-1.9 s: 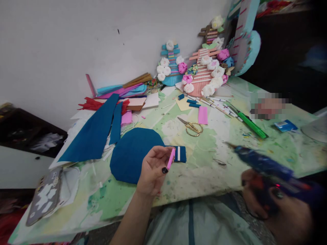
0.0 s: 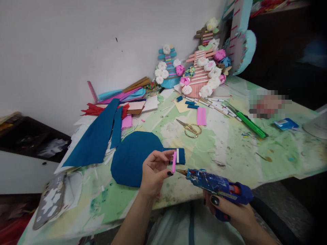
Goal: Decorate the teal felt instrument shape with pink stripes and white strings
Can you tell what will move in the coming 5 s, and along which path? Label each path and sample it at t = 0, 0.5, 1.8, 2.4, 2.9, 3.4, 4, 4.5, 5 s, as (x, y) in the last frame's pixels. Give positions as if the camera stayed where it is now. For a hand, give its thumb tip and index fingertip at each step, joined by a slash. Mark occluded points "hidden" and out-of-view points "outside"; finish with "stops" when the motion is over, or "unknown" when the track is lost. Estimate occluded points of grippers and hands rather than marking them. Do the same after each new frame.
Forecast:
pink strip: (174, 163) (174, 165) (173, 169) (173, 170) (174, 169) (175, 168) (173, 168) (167, 166) (168, 154)
blue hot glue gun: (221, 187) (220, 188) (219, 187) (220, 180) (215, 183) (213, 188) (217, 189) (229, 175) (264, 161)
left hand: (174, 172)/(165, 162) (174, 175)/(166, 164) (171, 179)/(166, 169) (170, 181)/(167, 172) (172, 180)/(168, 171) (173, 177)/(168, 172) (170, 176)/(168, 171) (166, 174)/(160, 167) (167, 159)/(167, 154)
right hand: (212, 197)/(205, 191) (210, 198)/(208, 199) (209, 199)/(206, 196) (212, 188)/(206, 198) (208, 193)/(200, 201) (207, 203)/(199, 207) (211, 204)/(202, 210) (224, 183)/(214, 184) (261, 168)/(253, 174)

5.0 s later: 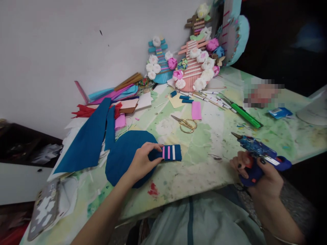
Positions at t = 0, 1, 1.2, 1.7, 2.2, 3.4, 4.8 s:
left hand: (162, 158)/(162, 152) (163, 157)/(164, 151) (163, 156)/(164, 151) (164, 157)/(167, 150) (165, 158)/(169, 154) (169, 158)/(172, 146) (165, 157)/(168, 150)

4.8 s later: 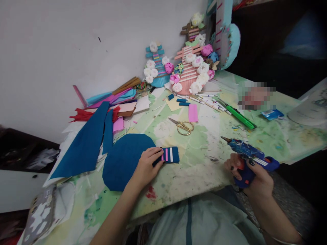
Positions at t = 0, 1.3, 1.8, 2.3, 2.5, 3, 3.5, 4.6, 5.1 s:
pink strip: (162, 154) (162, 155) (162, 155) (162, 155) (162, 155) (153, 115) (153, 107) (155, 126) (157, 127)
blue hot glue gun: (250, 154) (274, 170) (280, 152) (284, 139) (292, 137) (292, 137) (292, 137) hidden hidden
teal felt instrument shape: (130, 161) (130, 161) (130, 161) (130, 161) (131, 162) (145, 154) (165, 154) (163, 156) (163, 156)
left hand: (163, 160)/(165, 152) (185, 164)/(198, 160) unknown
right hand: (246, 160)/(240, 163) (260, 174)/(249, 173) unknown

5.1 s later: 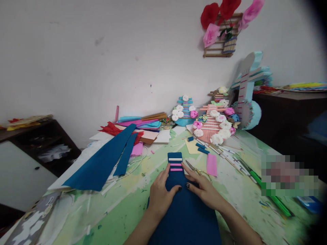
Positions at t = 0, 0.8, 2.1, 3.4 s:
pink strip: (176, 169) (175, 172) (176, 173) (185, 171)
left hand: (177, 185)/(170, 163) (176, 186)/(171, 168) (176, 186)/(171, 171) (129, 154)/(125, 148)
right hand: (187, 184)/(182, 163) (186, 184)/(181, 167) (187, 185)/(180, 170) (188, 181)/(185, 169)

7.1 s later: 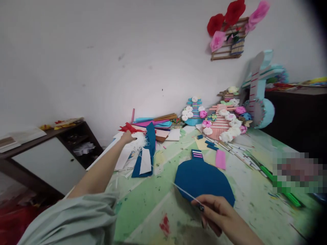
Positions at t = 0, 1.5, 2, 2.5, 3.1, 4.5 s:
pink strip: (198, 157) (198, 157) (198, 157) (198, 157) (198, 157) (191, 158)
teal felt instrument shape: (204, 182) (204, 182) (204, 182) (204, 182) (204, 182) (214, 187)
white string: (188, 194) (208, 197) (206, 196) (208, 187) (204, 190) (203, 188)
left hand: (144, 133)/(139, 130) (201, 144)/(200, 143) (197, 145)/(195, 145) unknown

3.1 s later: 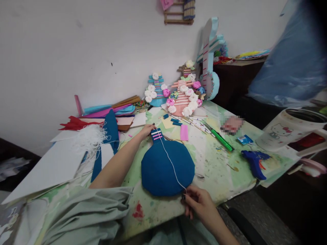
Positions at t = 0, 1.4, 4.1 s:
pink strip: (157, 138) (154, 141) (156, 150)
teal felt instrument shape: (168, 167) (168, 168) (174, 184)
white string: (172, 164) (169, 164) (170, 176)
right hand: (182, 195)/(183, 198) (185, 187)/(184, 192) unknown

